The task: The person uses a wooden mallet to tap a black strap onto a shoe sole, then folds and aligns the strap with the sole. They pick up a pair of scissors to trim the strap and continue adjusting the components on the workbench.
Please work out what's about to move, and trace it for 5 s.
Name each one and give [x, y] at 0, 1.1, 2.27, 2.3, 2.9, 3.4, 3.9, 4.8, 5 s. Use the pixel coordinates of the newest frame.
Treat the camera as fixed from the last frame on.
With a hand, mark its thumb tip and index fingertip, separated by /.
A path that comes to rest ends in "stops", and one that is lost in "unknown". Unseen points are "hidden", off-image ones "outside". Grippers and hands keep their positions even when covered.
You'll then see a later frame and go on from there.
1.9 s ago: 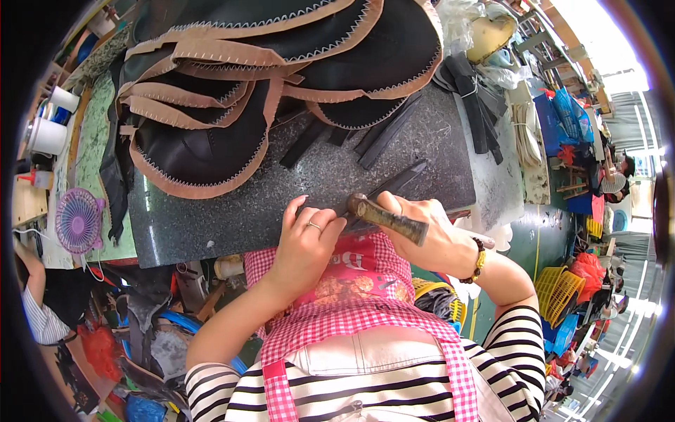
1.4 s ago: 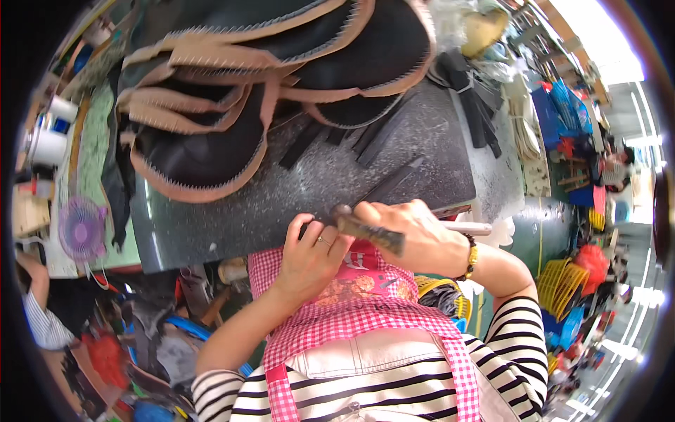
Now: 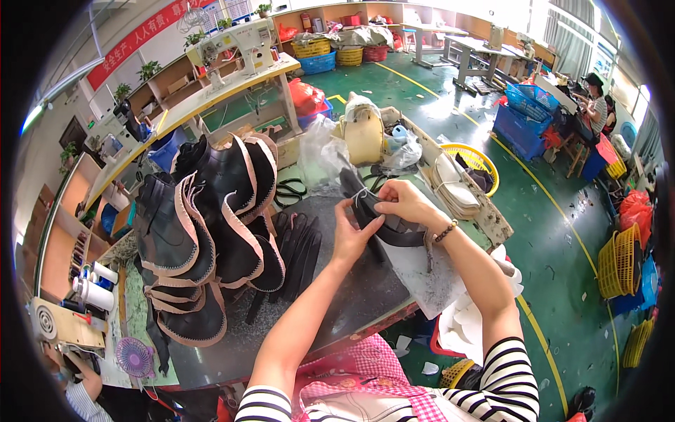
string-tied bundle of black straps: [364, 203] [383, 187] [363, 182] [365, 188] [371, 208] [378, 208] [370, 184] [368, 207] [368, 207]
loose stack of grey straps: hidden hidden [434, 279] [447, 269] [395, 272] [374, 276] [367, 266] [379, 278] [362, 260]
left hand: [382, 220]/[352, 200] [386, 209]/[381, 182] [363, 163]/[365, 171] [368, 168]/[369, 171] [367, 243]/[366, 237] [379, 205]/[375, 203] [373, 179]/[378, 166] [375, 273]/[372, 251] [393, 308]/[379, 279]
right hand: [377, 209]/[381, 199] [395, 205]/[389, 175] [456, 300]/[446, 263] [463, 291]/[454, 257] [397, 297]/[395, 267] [389, 301]/[382, 278] [376, 208]/[380, 203] [377, 254]/[378, 241] [374, 264]/[378, 241]

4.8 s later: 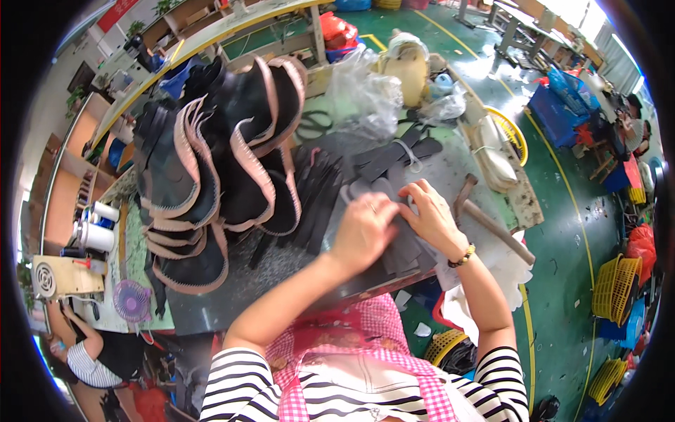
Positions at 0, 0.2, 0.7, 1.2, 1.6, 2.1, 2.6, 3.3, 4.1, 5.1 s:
loose stack of grey straps: [399, 234] [385, 212] [400, 205] [374, 222] [365, 215] stops
wide black round-ended strap: hidden hidden hidden [333, 295] [310, 277] [321, 301] [283, 291] [292, 281] [302, 272] [233, 296]
narrow folded black strip: hidden hidden hidden hidden [323, 234] [324, 215] [292, 281] hidden hidden hidden
left hand: [396, 229]/[398, 203] [409, 271]/[401, 237] [385, 223]/[389, 206] [301, 297]/[308, 291] [298, 311]/[297, 296] [318, 249]/[317, 244] [294, 317]/[285, 300] [307, 316]/[292, 308] [299, 302]/[299, 281] [297, 286]/[299, 266]
right hand: [401, 207]/[403, 193] [396, 218]/[405, 194] [418, 225]/[422, 203] [378, 213]/[365, 203] [335, 229]/[320, 218] [344, 291]/[337, 284] [300, 283]/[307, 277] [320, 265]/[334, 254] [342, 274]/[338, 255] [395, 212]/[399, 198]

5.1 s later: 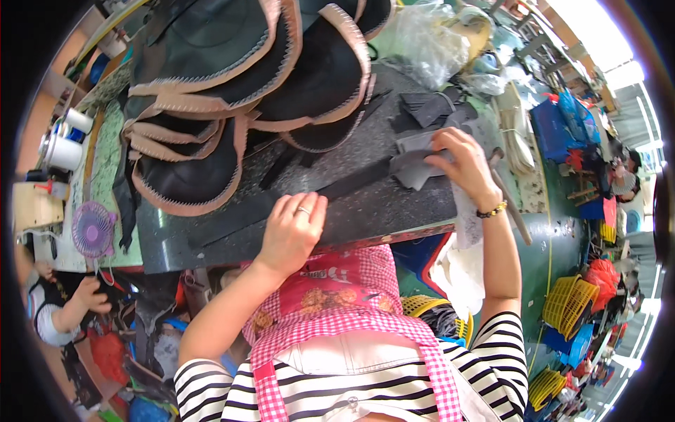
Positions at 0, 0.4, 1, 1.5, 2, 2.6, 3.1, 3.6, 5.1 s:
wide black round-ended strap: [237, 219] [224, 223] [216, 247] [195, 236] [195, 236] [195, 236] [195, 236] hidden hidden
wide black round-ended strap: [417, 160] [428, 148] [453, 143] [400, 181] [311, 196] [280, 233] [278, 236] [293, 236] [166, 238]
narrow folded black strip: [353, 181] [359, 178] [359, 178] [352, 181] [300, 205] [273, 242] [264, 249] hidden hidden
left hand: [315, 216]/[324, 192] [306, 211]/[307, 190] [218, 255]/[208, 235] [313, 203]/[316, 191] [266, 237]/[268, 215] [261, 262]/[253, 244] [270, 273]/[253, 255] [283, 263]/[277, 241] [270, 222]/[277, 197]
right hand: [431, 159]/[440, 146] [444, 135]/[444, 126] [467, 128]/[464, 117] [417, 174]/[407, 164] [342, 187]/[337, 177] [289, 227]/[292, 227] [289, 229]/[296, 228] [329, 233]/[343, 229] [435, 119]/[435, 107]

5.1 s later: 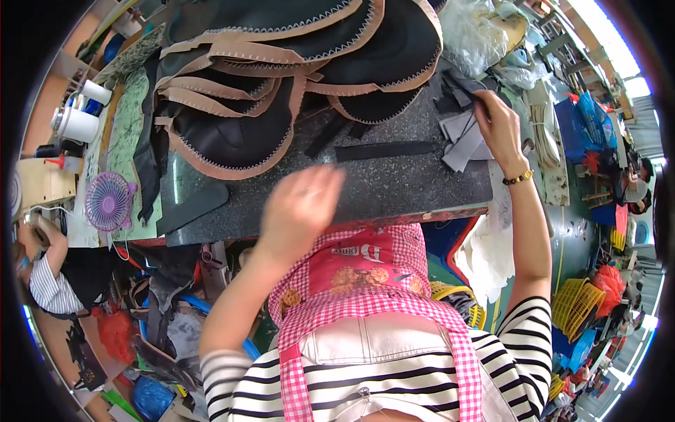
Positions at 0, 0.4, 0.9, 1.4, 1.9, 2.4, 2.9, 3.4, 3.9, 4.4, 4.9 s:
wide black round-ended strap: [466, 88] [419, 150] [401, 127] [351, 202] [344, 198] [365, 211] [364, 212] [376, 198] [375, 198] [196, 204] [193, 203]
wide black round-ended strap: hidden hidden hidden hidden hidden hidden hidden hidden hidden [464, 149] [524, 93]
narrow folded black strip: [385, 151] [374, 146] [374, 138] [328, 203] hidden hidden hidden hidden hidden hidden hidden
narrow folded black strip: hidden hidden hidden [326, 135] [326, 135] [326, 135] [326, 135] [326, 135] [326, 135] [326, 135] [342, 166]
left hand: [312, 194]/[322, 168] [350, 176]/[361, 151] [352, 167]/[357, 145] [338, 232]/[328, 209] [333, 230]/[327, 197] [343, 234]/[346, 199] [336, 232]/[355, 201] [370, 233]/[371, 196] [350, 220]/[366, 195] [192, 238]/[194, 202] [298, 207]/[305, 180]
right hand: [477, 106]/[476, 95] [431, 157]/[428, 155] [412, 132]/[409, 139] [357, 200]/[358, 209] [352, 201]/[359, 207] [395, 227]/[408, 238] [398, 229]/[415, 243] [417, 195]/[436, 192] [446, 200]/[428, 177] [482, 154]/[475, 137] [524, 102]/[527, 92]

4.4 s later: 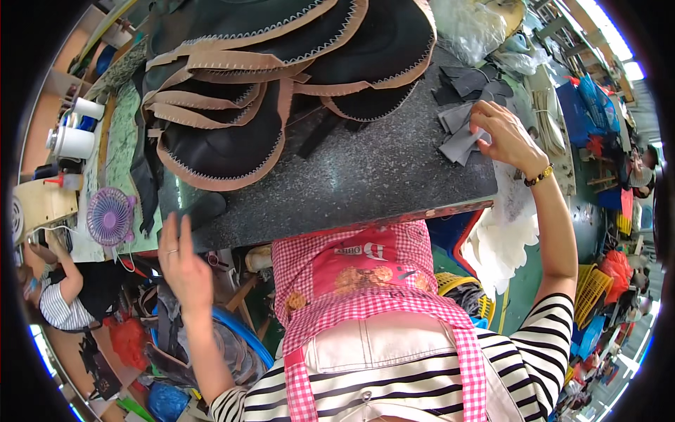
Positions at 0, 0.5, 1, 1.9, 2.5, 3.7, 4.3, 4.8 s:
wide black round-ended strap: [466, 139] [525, 78] [310, 206] [331, 198] [342, 194] [171, 211] stops
wide black round-ended strap: hidden [469, 126] [469, 126] [469, 126] [469, 126] [481, 90] [562, 93] [339, 192]
narrow folded black strip: [319, 136] [340, 166] [321, 218] hidden hidden hidden hidden hidden
narrow folded black strip: hidden hidden hidden hidden hidden [366, 190] [342, 191] [328, 204]
left hand: [194, 248]/[193, 213] [298, 210]/[303, 183] [320, 242]/[306, 219] [330, 240]/[322, 204] [303, 231]/[316, 201] [315, 216]/[325, 189] [417, 209]/[415, 174] [339, 238]/[331, 214]
right hand: [485, 143]/[477, 126] [526, 88]/[529, 77] [334, 199]/[334, 190] [382, 187]/[384, 164] [423, 187]/[417, 159] [470, 100]/[468, 94] [544, 109]/[540, 97] [333, 189]/[340, 188]

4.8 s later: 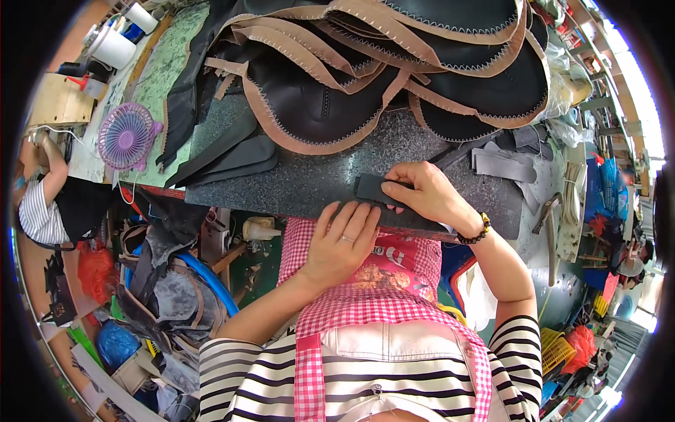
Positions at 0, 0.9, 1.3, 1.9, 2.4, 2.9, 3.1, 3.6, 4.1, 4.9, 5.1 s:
wide black round-ended strap: [388, 193] [406, 198] [412, 200] [218, 154] [193, 165] hidden hidden hidden hidden hidden hidden
wide black round-ended strap: hidden hidden hidden [499, 148] [611, 204] [493, 166] [383, 211] [363, 205] [392, 210] [367, 203] [237, 172]
narrow folded black strip: hidden [449, 155] [449, 155] [449, 155] [432, 157] [391, 198] [354, 196] hidden hidden hidden hidden
left hand: [370, 236]/[374, 211] [384, 226]/[399, 196] [369, 216]/[393, 194] [224, 181]/[232, 148] [466, 190]/[477, 163] [343, 222]/[361, 203] [341, 240]/[351, 216] [348, 240]/[356, 217] [355, 236]/[364, 211] [315, 213]/[329, 192] [205, 207]/[219, 179]
right hand: [384, 187]/[388, 189] [446, 205]/[455, 206] [468, 223]/[469, 211] [502, 160]/[503, 156] [601, 193]/[595, 187] [492, 168]/[488, 167] [406, 210]/[407, 205] [363, 199]/[370, 199] [431, 214]/[437, 221] [492, 178]/[501, 163] [497, 170]/[501, 156]

